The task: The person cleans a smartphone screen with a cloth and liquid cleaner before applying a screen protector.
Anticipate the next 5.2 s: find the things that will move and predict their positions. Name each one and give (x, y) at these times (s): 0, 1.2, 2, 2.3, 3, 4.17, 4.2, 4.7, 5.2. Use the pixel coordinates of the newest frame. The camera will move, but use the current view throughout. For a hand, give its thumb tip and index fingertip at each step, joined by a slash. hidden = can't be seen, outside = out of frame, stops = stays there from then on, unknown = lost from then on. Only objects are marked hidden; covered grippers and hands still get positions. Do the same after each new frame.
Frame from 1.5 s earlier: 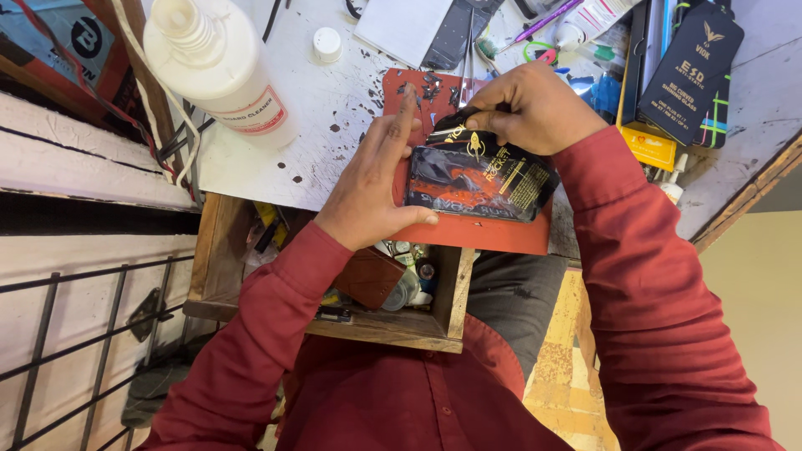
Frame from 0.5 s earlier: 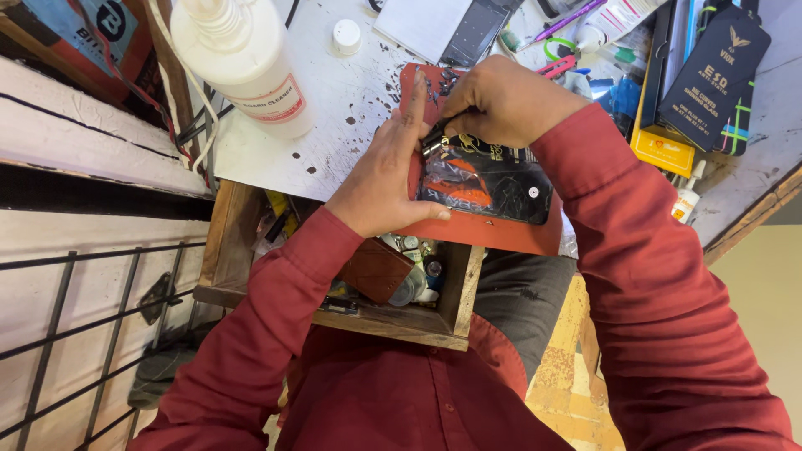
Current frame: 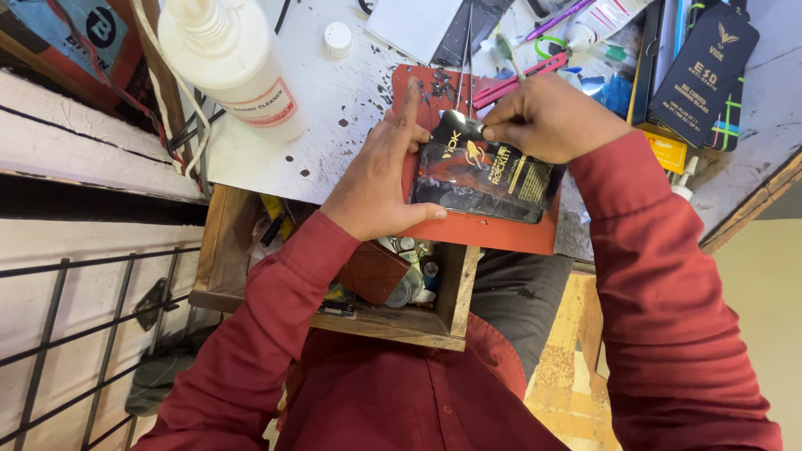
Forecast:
black and gold screen protector sheet: (489, 163) (486, 187) (489, 204) (646, 177) (613, 292) (633, 195) (659, 190) (800, 70) (800, 70)
left hand: (445, 214)/(409, 79) (447, 218)/(411, 83) (449, 223)/(420, 89) (451, 226)/(441, 94) (577, 334)/(583, 298) (606, 257)/(614, 189) (627, 255)/(637, 184) (764, 253)/(730, 255) (527, 377)/(510, 357)
right hand: (494, 137)/(485, 129) (485, 164)/(477, 156) (492, 194)/(488, 176) (684, 182)/(680, 181) (610, 354)/(608, 341) (747, 305)/(760, 309) (734, 318)/(743, 321) outside (745, 436)/(732, 424)

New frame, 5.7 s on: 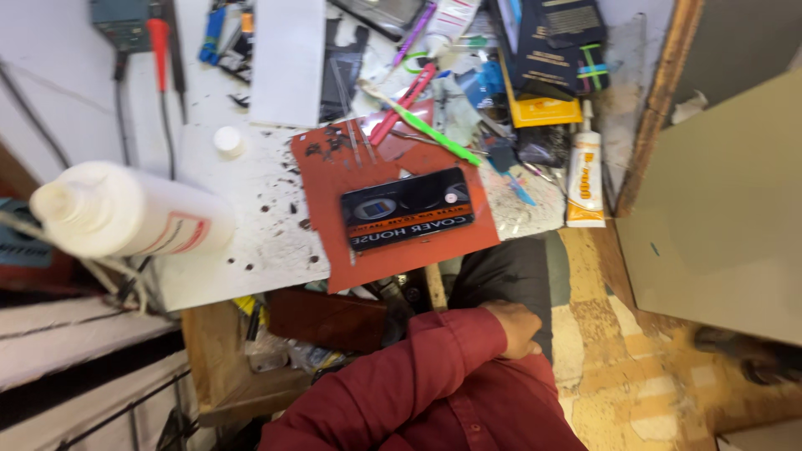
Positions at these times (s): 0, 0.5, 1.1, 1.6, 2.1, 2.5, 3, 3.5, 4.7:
green spray bottle: hidden hidden hidden hidden (666, 348) (626, 335) (511, 333) (493, 312) (436, 261)
clear plastic cap: hidden hidden hidden hidden (730, 333) (676, 313) (495, 321) (430, 293) (236, 257)
light blue cleaning cloth: hidden hidden hidden hidden (732, 327) (679, 306) (490, 316) (421, 290) (237, 258)
left hand: (538, 353)/(527, 336) (537, 338)/(538, 314) (539, 339)/(539, 314) (541, 342)/(538, 317) (485, 267)/(435, 208) (521, 310)/(505, 294) (537, 321)/(509, 299) (362, 260)/(429, 257) (164, 279)/(230, 226)
right hand: (699, 313)/(693, 308) (755, 382)/(755, 379) (698, 342)/(708, 344) (717, 339)/(726, 337) (707, 365)/(756, 337) (665, 343)/(693, 316) (489, 358)/(504, 319) (466, 352)/(482, 248) (407, 285)/(399, 210)

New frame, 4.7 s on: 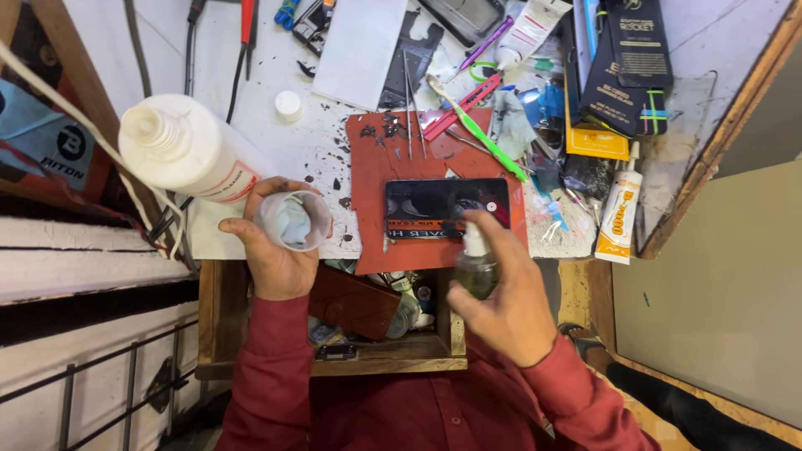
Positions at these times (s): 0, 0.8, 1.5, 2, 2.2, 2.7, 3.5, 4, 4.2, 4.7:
green spray bottle: (476, 266) (443, 265) (516, 274) (292, 147) stops
clear plastic cap: (294, 220) (301, 216) (298, 218) (264, 267) (267, 264) (452, 316) (298, 203) stops
light blue cleaning cloth: (289, 222) (296, 220) (291, 223) (254, 265) (254, 264) (444, 322) (528, 302) (521, 310) (526, 328) (534, 300)
left hand: (219, 227)/(285, 187) (231, 226)/(288, 185) (227, 226)/(284, 185) (172, 261)/(259, 231) (179, 269)/(254, 229) (471, 363)/(470, 283) (356, 231)/(269, 214) (488, 309)/(501, 286) (493, 316)/(516, 308) (502, 309)/(500, 308)
right hand: (460, 284)/(474, 209) (430, 290)/(436, 202) (491, 279)/(510, 205) (265, 188)/(271, 69) (283, 185)/(313, 101) (454, 322)/(442, 311) (558, 297)/(555, 264) (542, 313)/(539, 291) (539, 305)/(520, 288) (574, 298)/(536, 286)

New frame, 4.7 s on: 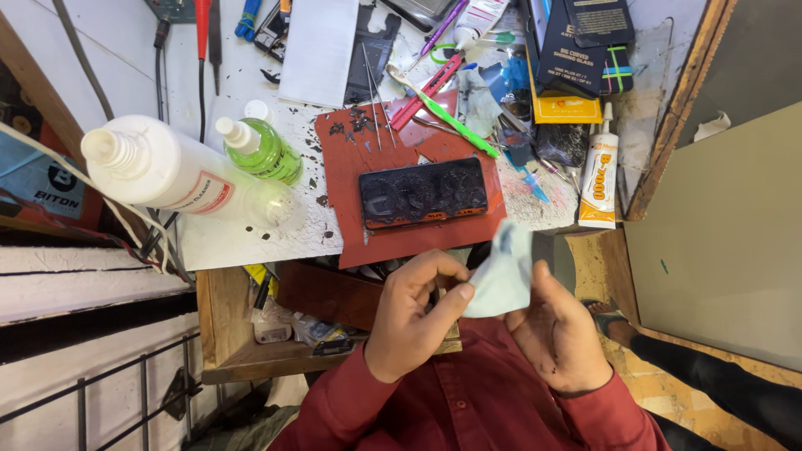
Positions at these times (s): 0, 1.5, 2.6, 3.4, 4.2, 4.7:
light blue cleaning cloth: (501, 276) (492, 208) (402, 183) (375, 180) (463, 173) (464, 167)
left hand: (464, 286)/(463, 286) (384, 233)/(339, 157) (377, 226)/(334, 154) (373, 225)/(341, 158) (385, 227)/(334, 144) (385, 228)/(345, 148)
right hand: (545, 270)/(509, 262) (481, 220)/(489, 201) (405, 206)/(395, 189) (382, 212)/(370, 188) (458, 190)/(462, 177) (460, 176)/(465, 168)

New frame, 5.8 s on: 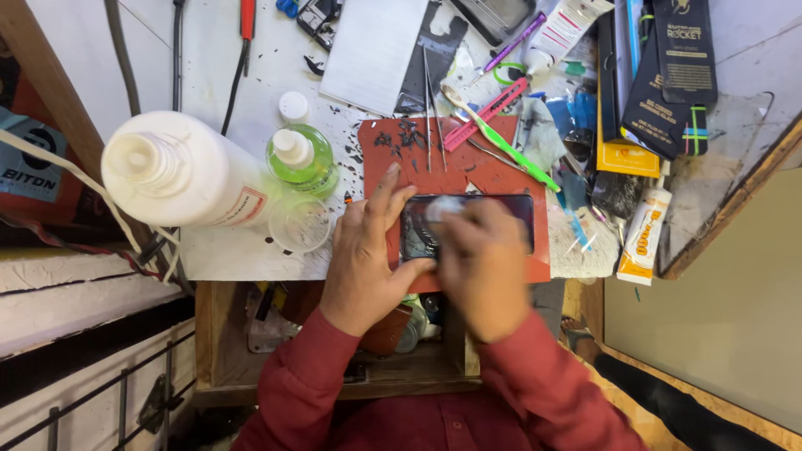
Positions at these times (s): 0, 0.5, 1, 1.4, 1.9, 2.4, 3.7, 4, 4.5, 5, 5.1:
light blue cleaning cloth: (444, 210) (499, 215) (514, 203) (537, 224) (465, 236) (520, 224) (451, 248) (503, 221) (421, 199) (466, 192) (437, 189)
left hand: (427, 263)/(391, 168) (432, 269)/(380, 165) (432, 271)/(382, 167) (433, 270)/(382, 166) (434, 271)/(384, 168) (431, 273)/(382, 170) (435, 269)/(381, 161) (432, 267)/(376, 165) (427, 262)/(378, 162) (424, 262)/(352, 158) (423, 262)/(351, 156)
right hand: (436, 229)/(438, 219) (481, 224)/(480, 211) (496, 205)/(499, 203) (543, 230)/(547, 218) (469, 254)/(472, 243) (498, 235)/(503, 233) (465, 273)/(451, 257) (498, 233)/(498, 224) (422, 221)/(421, 209) (465, 206)/(465, 192) (436, 207)/(435, 193)

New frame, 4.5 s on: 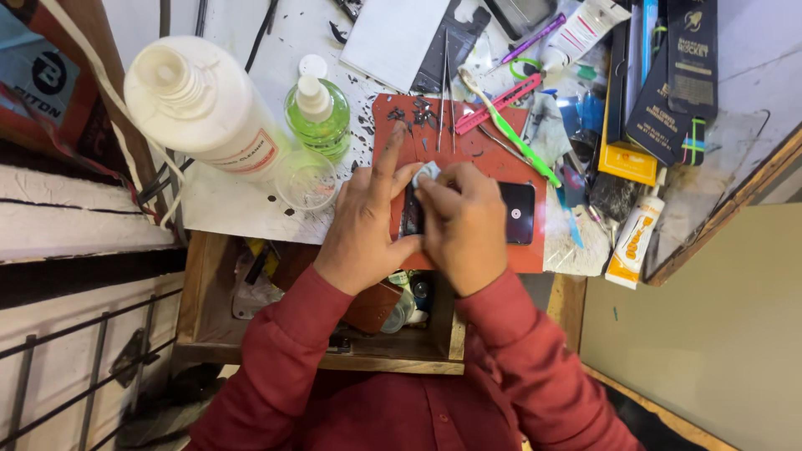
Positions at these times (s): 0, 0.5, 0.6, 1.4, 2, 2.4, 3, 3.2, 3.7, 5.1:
light blue cleaning cloth: (426, 175) (470, 173) (442, 167) (408, 165) (415, 171) (405, 186) (402, 190) (402, 212) (404, 220) (543, 267)
left hand: (424, 239)/(391, 128) (422, 238)/(367, 120) (421, 238)/(366, 119) (418, 239)/(366, 113) (422, 243)/(372, 119) (417, 242)/(366, 118) (417, 242)/(368, 121) (412, 238)/(375, 124) (397, 246)/(390, 134) (403, 247)/(383, 141)
right hand: (425, 197)/(425, 185) (468, 187)/(469, 173) (439, 184)/(440, 170) (407, 180)/(405, 165) (424, 186)/(411, 167) (427, 198)/(398, 185) (427, 208)/(396, 194) (422, 235)/(393, 221) (436, 242)/(399, 234) (566, 275)/(555, 265)

